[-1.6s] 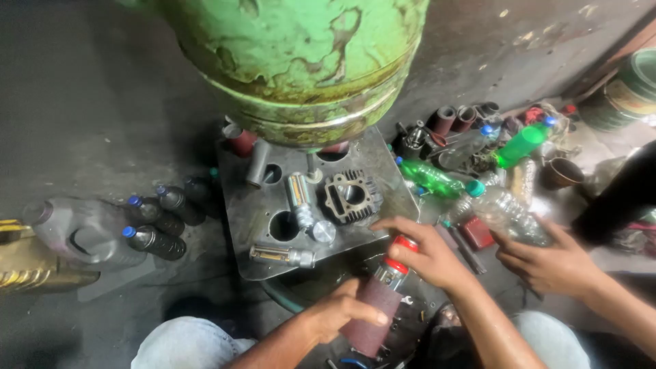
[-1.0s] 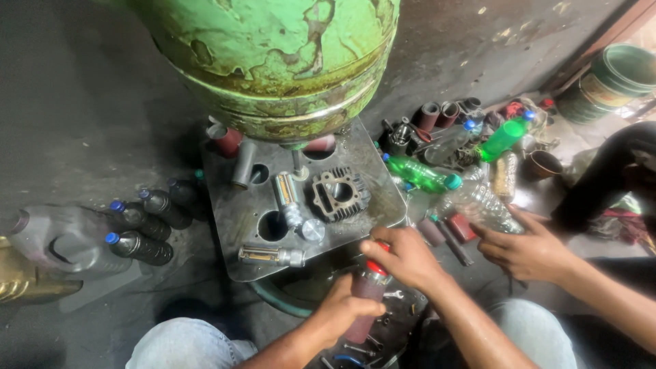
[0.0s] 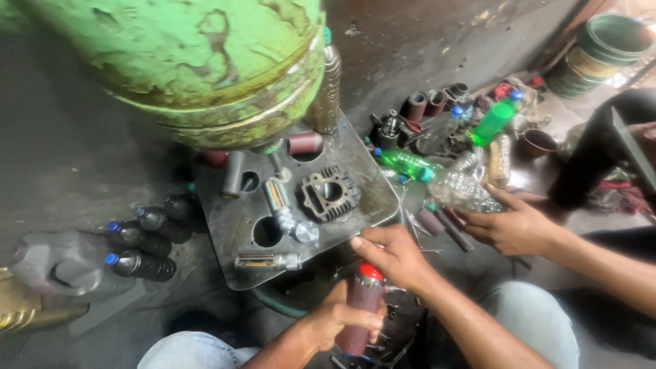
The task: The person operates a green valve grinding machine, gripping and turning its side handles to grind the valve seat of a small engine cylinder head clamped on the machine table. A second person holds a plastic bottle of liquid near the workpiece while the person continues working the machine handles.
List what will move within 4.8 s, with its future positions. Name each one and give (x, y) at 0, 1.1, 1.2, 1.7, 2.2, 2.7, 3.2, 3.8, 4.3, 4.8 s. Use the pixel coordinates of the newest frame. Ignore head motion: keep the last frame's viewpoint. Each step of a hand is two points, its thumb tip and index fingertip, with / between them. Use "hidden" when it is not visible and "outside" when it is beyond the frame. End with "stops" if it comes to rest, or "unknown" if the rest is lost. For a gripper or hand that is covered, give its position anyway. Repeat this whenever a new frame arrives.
red-topped honing tool wrapped in sandpaper: (362, 305) (356, 290) (347, 280) (342, 249) (321, 195) (337, 187) (343, 256) (330, 252) (319, 177) (331, 175)
left hand: (377, 320)/(386, 299) (373, 307)/(371, 292) (363, 301)/(367, 279) (366, 268)/(350, 228) (340, 204)/(328, 179) (349, 204)/(332, 174) (360, 273)/(361, 251) (322, 258)/(326, 238) (344, 190)/(329, 163) (346, 194)/(338, 169)
right hand: (355, 241)/(368, 256) (363, 250)/(356, 221) (362, 280)/(345, 225) (357, 261)/(356, 208) (409, 203)/(414, 175) (393, 212)/(399, 182) (374, 230)/(373, 220) (360, 257)/(351, 234) (395, 182)/(416, 141) (391, 173)/(401, 135)

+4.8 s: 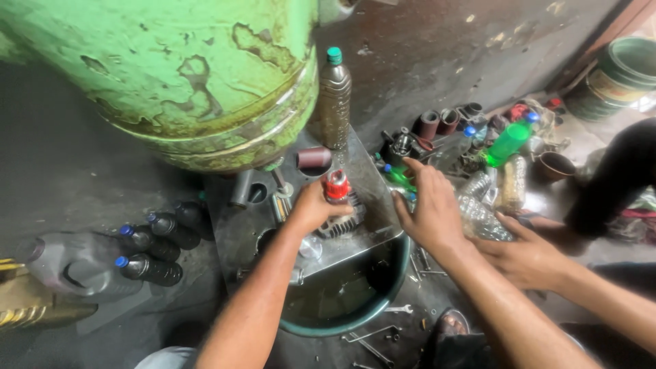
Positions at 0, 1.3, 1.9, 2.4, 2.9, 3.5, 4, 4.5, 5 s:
red-topped honing tool wrapped in sandpaper: (337, 192) (324, 206) (325, 206) (324, 210) (345, 208) hidden hidden (331, 214) (331, 214)
silver metal honing head: (256, 275) (256, 275) (256, 275) (256, 275) (256, 275) (277, 287) (242, 260) (229, 232) (224, 228)
left hand: (351, 211)/(344, 186) (331, 222)/(325, 197) (336, 221)/(324, 190) (330, 227)/(326, 196) (315, 240)/(299, 205) (280, 295)/(285, 259) (246, 273)/(248, 263) (261, 241)/(244, 237) (258, 245)/(246, 234)
right hand: (396, 195)/(407, 158) (309, 209)/(331, 191) (319, 209)/(322, 187) (319, 207)/(336, 194) (352, 215)/(357, 203) (357, 216)/(353, 205) (353, 221)/(357, 215) (325, 279)/(311, 253) (318, 261)/(308, 240)

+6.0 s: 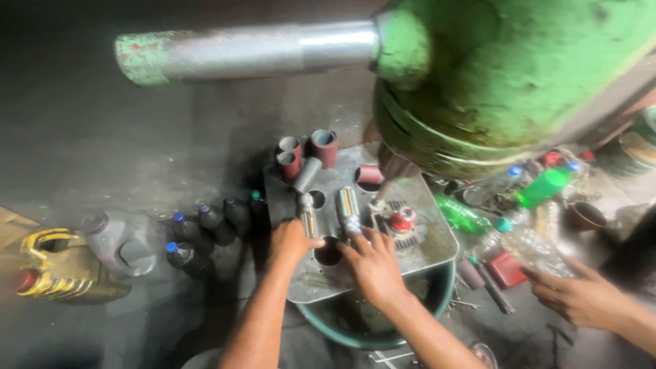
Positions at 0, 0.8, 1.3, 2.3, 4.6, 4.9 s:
red-topped honing tool wrapped in sandpaper: (402, 219) (402, 219) (402, 219) (428, 230) (380, 237) (437, 223)
silver metal honing head: (309, 218) (334, 211) (334, 211) (514, 296) hidden hidden
left hand: (321, 243)/(301, 229) (353, 173)/(345, 160) (328, 179)/(313, 153) (434, 261)/(434, 240) (378, 238)/(380, 237) (418, 237)/(424, 229)
right hand: (353, 259)/(340, 238) (446, 283)/(451, 263) (446, 287)/(450, 264) (474, 297)/(460, 290) (436, 218)/(432, 214) (433, 248)/(434, 225)

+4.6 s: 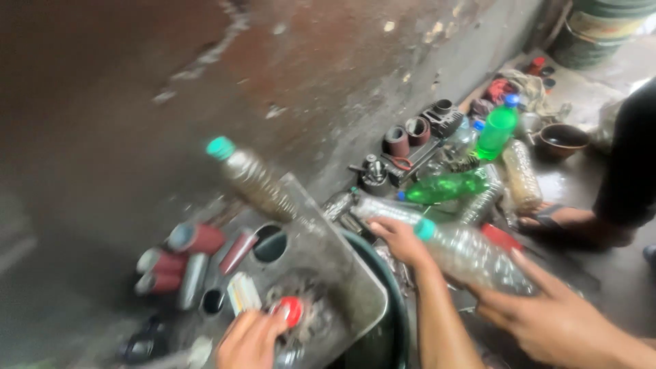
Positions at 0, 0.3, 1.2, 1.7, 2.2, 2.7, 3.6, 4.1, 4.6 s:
red-topped honing tool wrapped in sandpaper: (289, 312) (320, 308) hidden hidden hidden hidden hidden hidden hidden
left hand: (278, 324)/(279, 323) (307, 332)/(311, 318) outside outside outside outside outside outside outside
right hand: (372, 229)/(368, 222) (323, 357)/(314, 316) (143, 359)/(67, 193) (258, 227)/(236, 109) (271, 219)/(257, 71) (240, 182)/(74, 54) (293, 111)/(191, 20) (299, 111)/(244, 57) (274, 119)/(241, 74)

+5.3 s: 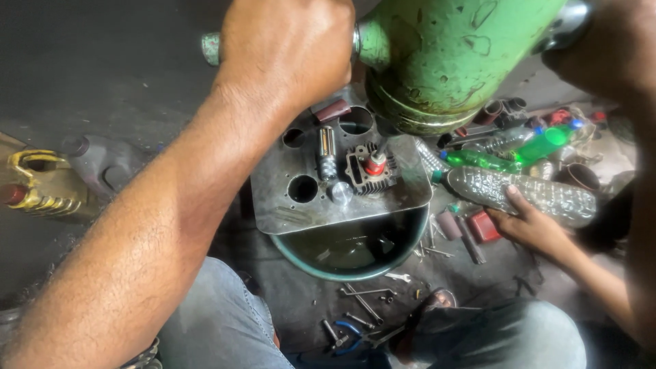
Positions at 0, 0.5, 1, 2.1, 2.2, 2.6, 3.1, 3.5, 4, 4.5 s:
red-topped honing tool wrapped in sandpaper: (375, 164) (377, 162) (378, 163) (381, 166) (383, 166) (385, 165) (392, 169) (386, 165) (406, 170) (429, 166)
green two-handled grinding machine: (451, 46) (457, 42) (453, 45) (434, 67) (438, 68) (436, 68) (440, 58) (446, 43) (446, 49) (436, 63)
left hand: (325, 43)/(322, 34) (330, 20)/(327, 27) unknown
right hand: (547, 48)/(550, 33) (520, 196)/(486, 196) (543, 172)/(519, 166) (533, 76)/(561, 29) (532, 77)/(561, 27) (527, 72)/(552, 28) (547, 55)/(556, 5) (554, 49)/(576, 9) (562, 57)/(590, 14) (550, 74)/(564, 30)

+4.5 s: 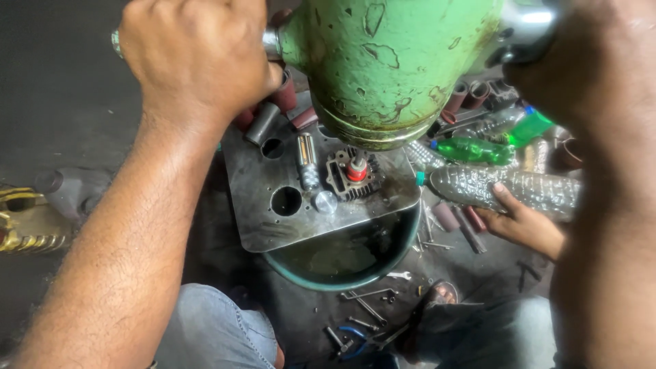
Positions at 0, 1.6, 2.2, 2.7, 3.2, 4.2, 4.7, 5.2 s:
red-topped honing tool wrapped in sandpaper: (357, 170) (350, 162) (356, 155) stops
green two-handled grinding machine: (390, 56) (384, 44) (404, 32) (399, 43) (394, 52) (396, 62) (404, 50) (408, 38)
left hand: (246, 45)/(242, 23) (272, 53)/(254, 36) unknown
right hand: (513, 57)/(521, 10) (511, 27)/outside (526, 5)/(518, 1) (524, 25)/(523, 22) (510, 34)/(519, 25) (498, 49)/(519, 17) (518, 25)/(522, 12) (534, 25)/(534, 14)

